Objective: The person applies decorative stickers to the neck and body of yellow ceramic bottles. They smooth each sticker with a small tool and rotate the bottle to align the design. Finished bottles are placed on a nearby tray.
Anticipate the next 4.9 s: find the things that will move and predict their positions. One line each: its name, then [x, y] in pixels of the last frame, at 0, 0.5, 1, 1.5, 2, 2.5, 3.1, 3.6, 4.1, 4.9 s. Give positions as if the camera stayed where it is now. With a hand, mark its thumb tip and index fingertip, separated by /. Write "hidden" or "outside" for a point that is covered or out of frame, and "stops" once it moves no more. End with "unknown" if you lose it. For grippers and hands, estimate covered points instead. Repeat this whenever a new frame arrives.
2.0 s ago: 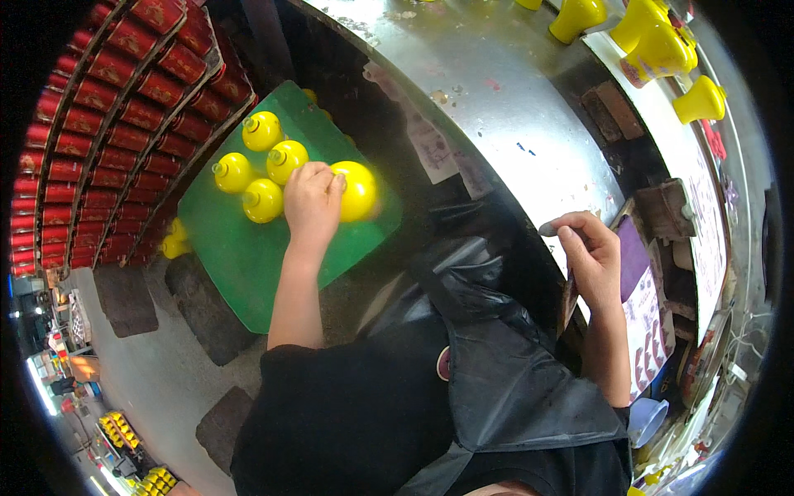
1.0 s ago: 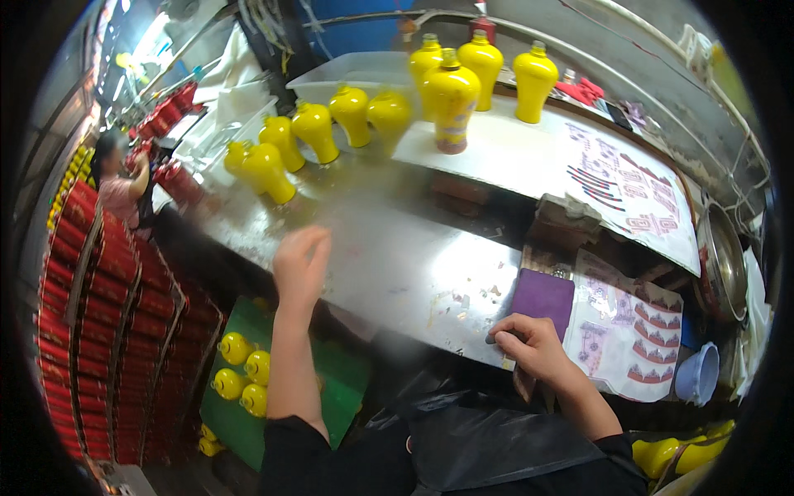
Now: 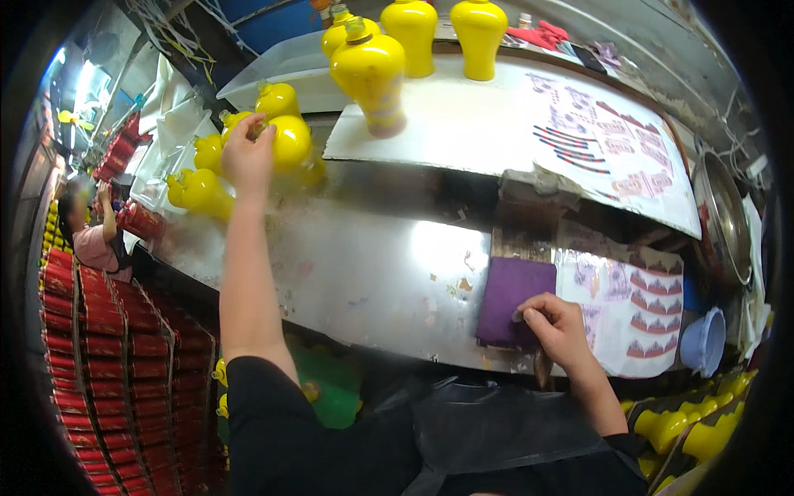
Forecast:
yellow ceramic bottle: [289, 146] [504, 281] [523, 254] [529, 257] [525, 252] [516, 246] [519, 246] [532, 252] [540, 260] [540, 260]
brown smoothing scraper: [542, 368] [552, 371] [545, 342] [551, 338] hidden hidden hidden hidden [585, 422] [588, 394]
red and blue patterned sticker strip: [651, 350] [651, 350] [651, 350] [651, 350] [651, 350] [651, 350] [651, 352] [643, 361] [611, 349] [511, 342]
left hand: [274, 128]/[264, 117] [502, 217]/[486, 204] [519, 253]/[503, 217] [534, 270]/[491, 217] [520, 267]/[484, 216] [501, 253]/[493, 222] [507, 257]/[495, 221] [526, 277]/[503, 226] [585, 357]/[601, 335] [476, 317]/[480, 305]
right hand: [526, 313]/[519, 311] [533, 324]/[547, 269] [533, 286]/[553, 242] [542, 295]/[571, 243] [559, 310]/[566, 286] [597, 373]/[601, 365] [616, 376]/[625, 353] [616, 376]/[618, 371] [597, 380]/[599, 346] [552, 360]/[550, 356]

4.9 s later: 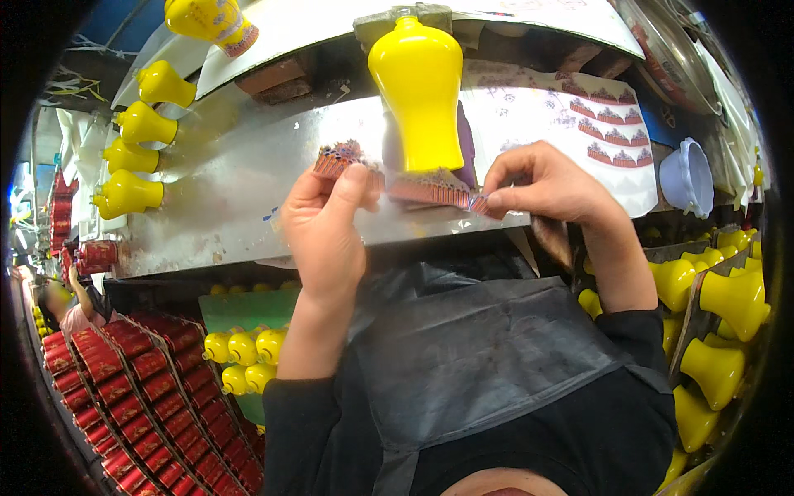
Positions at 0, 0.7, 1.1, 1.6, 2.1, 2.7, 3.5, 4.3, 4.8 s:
brown smoothing scraper: [553, 238] [538, 183] [495, 203] [505, 198] [493, 218] [503, 209] [501, 101] [492, 211] [493, 212]
red and blue patterned sticker strip: [409, 187] [421, 165] [421, 163] [436, 166] [437, 168] [440, 168] [444, 170] [437, 163] [436, 162]
left hand: [354, 171]/[355, 157] [379, 159]/[372, 149] [382, 158]/[364, 135] [390, 162]/[361, 135] [422, 157]/[392, 120] [423, 160]/[398, 123] [415, 160]/[393, 119] [416, 153]/[393, 116] [414, 154]/[394, 119]
right hand: [487, 204]/[487, 202] [491, 147]/[487, 139] [449, 151]/[469, 71] [469, 129]/[466, 95] [457, 167]/[462, 111] [464, 156]/[466, 108] [469, 41]/[443, 22] [452, 153]/[453, 113] [450, 151]/[455, 112]

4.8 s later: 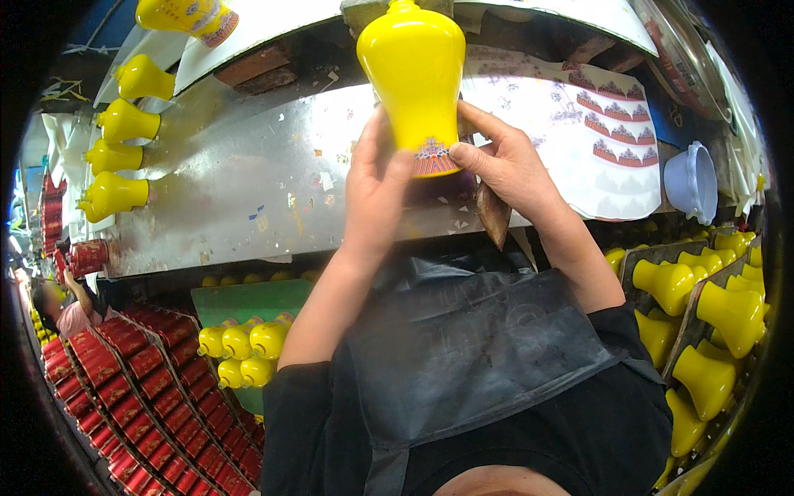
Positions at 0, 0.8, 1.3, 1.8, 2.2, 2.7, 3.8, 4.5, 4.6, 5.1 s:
brown smoothing scraper: [493, 213] [493, 210] [468, 125] [480, 117] [438, 146] [486, 156] [502, 198] [482, 209] [478, 211] [460, 220]
left hand: [408, 150]/[386, 110] [408, 152]/[381, 108] [431, 167]/[384, 109] [424, 164]/[382, 102] [410, 162]/[388, 104] [415, 206]/[407, 159] [434, 206]/[407, 153] [431, 203]/[396, 150] [432, 204]/[397, 151] [433, 187]/[405, 146]
right hand: [448, 148]/[453, 102] [453, 154]/[454, 107] [478, 136]/[468, 103] [473, 131]/[479, 97] [460, 153]/[442, 119] [497, 148]/[486, 133] [475, 151]/[463, 129] [449, 158]/[447, 88] [448, 158]/[449, 87] [428, 157]/[462, 75]

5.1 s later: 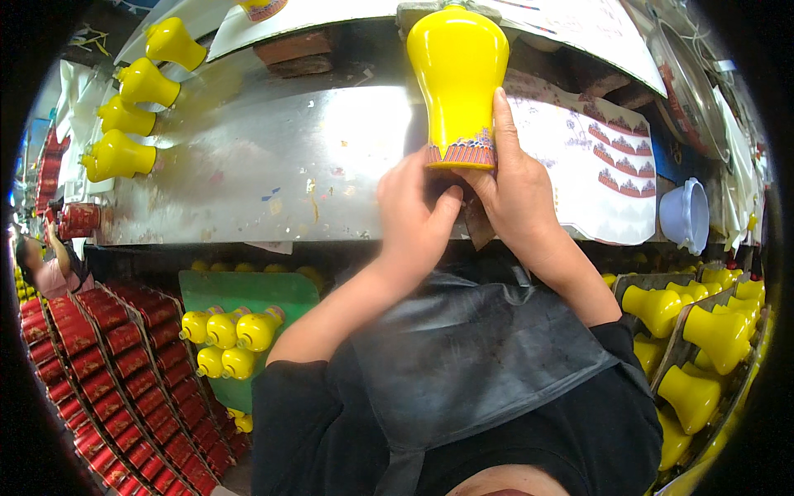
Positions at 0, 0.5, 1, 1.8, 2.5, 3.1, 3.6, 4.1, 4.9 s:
brown smoothing scraper: [479, 223] [483, 221] [513, 227] [529, 228] [507, 217] [488, 242] [492, 238] [497, 234] [512, 216]
red and blue patterned sticker strip: [463, 153] [470, 153] [474, 157] [480, 164] [480, 157] [485, 154] [468, 152] [466, 150] [468, 156]
left hand: [456, 190]/[434, 148] [459, 175]/[448, 142] [460, 174]/[465, 116] [447, 163]/[418, 105] [463, 158]/[418, 100] [462, 158]/[457, 100] [461, 161]/[443, 90] [454, 160]/[427, 93] [444, 170]/[422, 100]
right hand: [456, 161]/[498, 91] [465, 156]/[503, 90] [487, 173]/[491, 95] [501, 164]/[497, 175] [493, 153]/[493, 158] [487, 191]/[469, 155] [488, 193]/[467, 152] [501, 182]/[486, 127] [486, 148]/[485, 116]

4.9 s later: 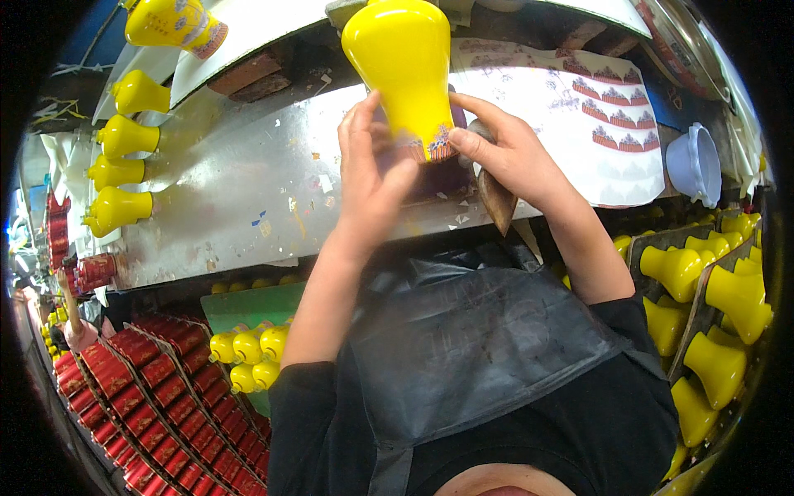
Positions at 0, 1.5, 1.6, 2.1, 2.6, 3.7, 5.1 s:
brown smoothing scraper: [498, 200] [483, 193] [481, 194] [484, 199] [480, 202] [467, 237] [455, 113]
left hand: [415, 165]/[377, 97] [412, 137]/[370, 100] [412, 136]/[369, 98] [412, 144]/[369, 100] [411, 145]/[368, 100] [408, 142]/[372, 99] [413, 150]/[374, 98]
right hand: [454, 133]/[450, 96] [442, 129]/[437, 103] [442, 129]/[437, 103] [445, 135]/[437, 102] [453, 140]/[443, 107] [461, 179]/[454, 129] [456, 122]/[454, 91]

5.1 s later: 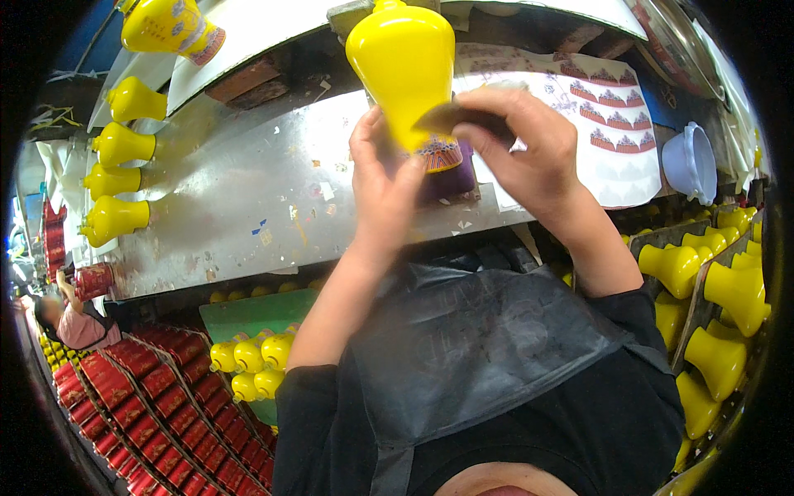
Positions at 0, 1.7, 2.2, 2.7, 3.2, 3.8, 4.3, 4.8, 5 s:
brown smoothing scraper: [459, 120] [487, 203] [482, 205] [485, 204] [482, 209] [480, 207] [480, 206] [470, 130] [468, 108]
right hand: [460, 129]/[459, 99] [451, 139]/[439, 112] [446, 144]/[438, 111] [447, 147]/[438, 112] [445, 146]/[439, 110] [444, 143]/[438, 110] [444, 140]/[438, 106] [481, 133]/[478, 105] [471, 123]/[469, 92]

